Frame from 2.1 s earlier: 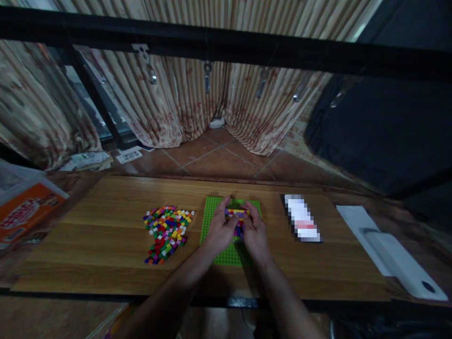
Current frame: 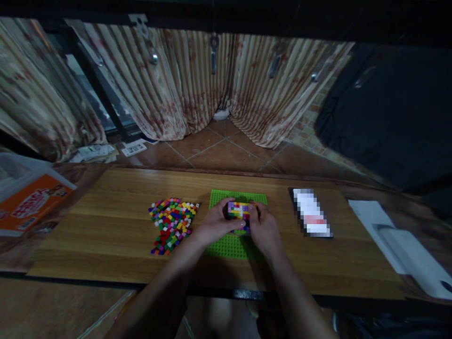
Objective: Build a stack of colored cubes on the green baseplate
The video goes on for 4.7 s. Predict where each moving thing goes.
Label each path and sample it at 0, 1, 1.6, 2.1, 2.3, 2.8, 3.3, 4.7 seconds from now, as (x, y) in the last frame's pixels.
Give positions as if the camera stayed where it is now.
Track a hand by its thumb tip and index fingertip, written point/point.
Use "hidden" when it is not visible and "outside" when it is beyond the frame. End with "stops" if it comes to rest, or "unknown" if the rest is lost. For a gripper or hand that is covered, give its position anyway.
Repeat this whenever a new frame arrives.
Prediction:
small purple cube: hidden hidden hidden hidden hidden hidden (212, 203) (230, 206)
left hand: (244, 224)/(237, 201) (243, 220)/(238, 202) (199, 193)/(199, 188) (169, 184)/(171, 183) (174, 185)/(176, 184) (198, 193)/(199, 191) (215, 203)/(221, 200) (230, 210)/(233, 201)
right hand: (253, 205)/(249, 204) (252, 207)/(251, 205) (208, 223)/(203, 217) (184, 226)/(183, 224) (185, 226)/(181, 228) (202, 215)/(192, 211) (218, 211)/(209, 207) (237, 203)/(232, 201)

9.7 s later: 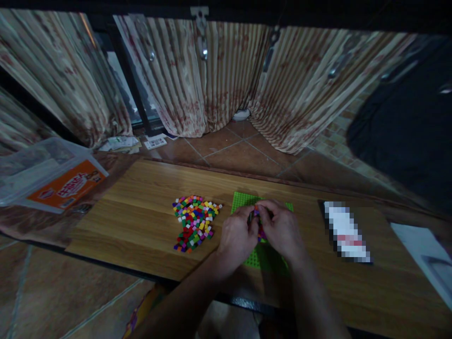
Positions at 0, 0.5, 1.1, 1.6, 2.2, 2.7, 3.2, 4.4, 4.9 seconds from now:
small white cube: hidden hidden hidden hidden hidden hidden (244, 202) (252, 208) (256, 208)
left hand: (255, 219)/(259, 210) (255, 220)/(261, 210) (254, 220)/(262, 211) (253, 220)/(262, 211) (223, 204)/(230, 198) (218, 206)/(222, 207) (246, 201)/(247, 200) (250, 210)/(254, 205) (254, 208)/(261, 206)

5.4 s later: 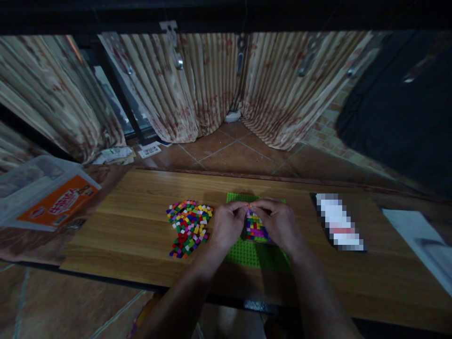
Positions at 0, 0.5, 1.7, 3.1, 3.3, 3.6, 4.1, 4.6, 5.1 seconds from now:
small orange cube: hidden hidden hidden (210, 211) (210, 211) (215, 209) (225, 206) (237, 202) (247, 204)
left hand: (247, 208)/(252, 205) (246, 207)/(251, 206) (252, 205)/(256, 208) (208, 214)/(217, 208) (212, 217)/(217, 209) (208, 214)/(215, 210) (211, 211)/(216, 209) (235, 208)/(241, 200) (247, 211)/(248, 196)
right hand: (253, 206)/(247, 209) (253, 206)/(247, 208) (263, 207)/(251, 202) (260, 207)/(251, 205) (261, 208)/(252, 205) (261, 208)/(251, 206) (261, 208)/(251, 205) (257, 206)/(251, 204) (250, 209)/(245, 207)

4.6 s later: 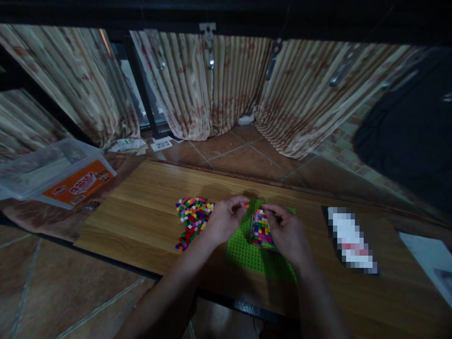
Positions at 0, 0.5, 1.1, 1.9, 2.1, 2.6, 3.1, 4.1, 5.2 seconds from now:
small orange cube: (246, 204) (258, 207) (270, 206) (261, 211) (261, 211) (261, 211) (261, 211) (260, 211) hidden
left hand: (245, 209)/(251, 203) (257, 214)/(259, 200) (253, 212)/(254, 203) (250, 214)/(257, 207) (252, 215)/(259, 210) (252, 216)/(260, 211) (252, 215)/(260, 210) (252, 215)/(261, 211) (251, 214)/(254, 203)

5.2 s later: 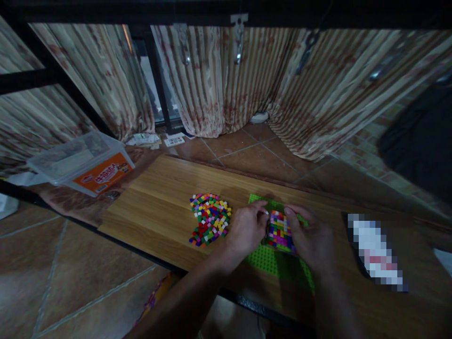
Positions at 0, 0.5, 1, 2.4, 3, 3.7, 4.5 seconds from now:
small pale pink cube: hidden (270, 211) (273, 212) (281, 218) (281, 219) (282, 215) hidden
left hand: (265, 214)/(269, 203) (267, 213)/(271, 200) (271, 216)/(275, 200) (271, 223)/(288, 214) (273, 222)/(287, 215) (224, 203)/(230, 206) (255, 208)/(259, 208)
right hand: (288, 211)/(282, 209) (276, 215)/(271, 212) (279, 214)/(274, 212) (287, 215)/(281, 215) (286, 216)/(281, 215) (285, 216)/(281, 215) (290, 213)/(287, 211)

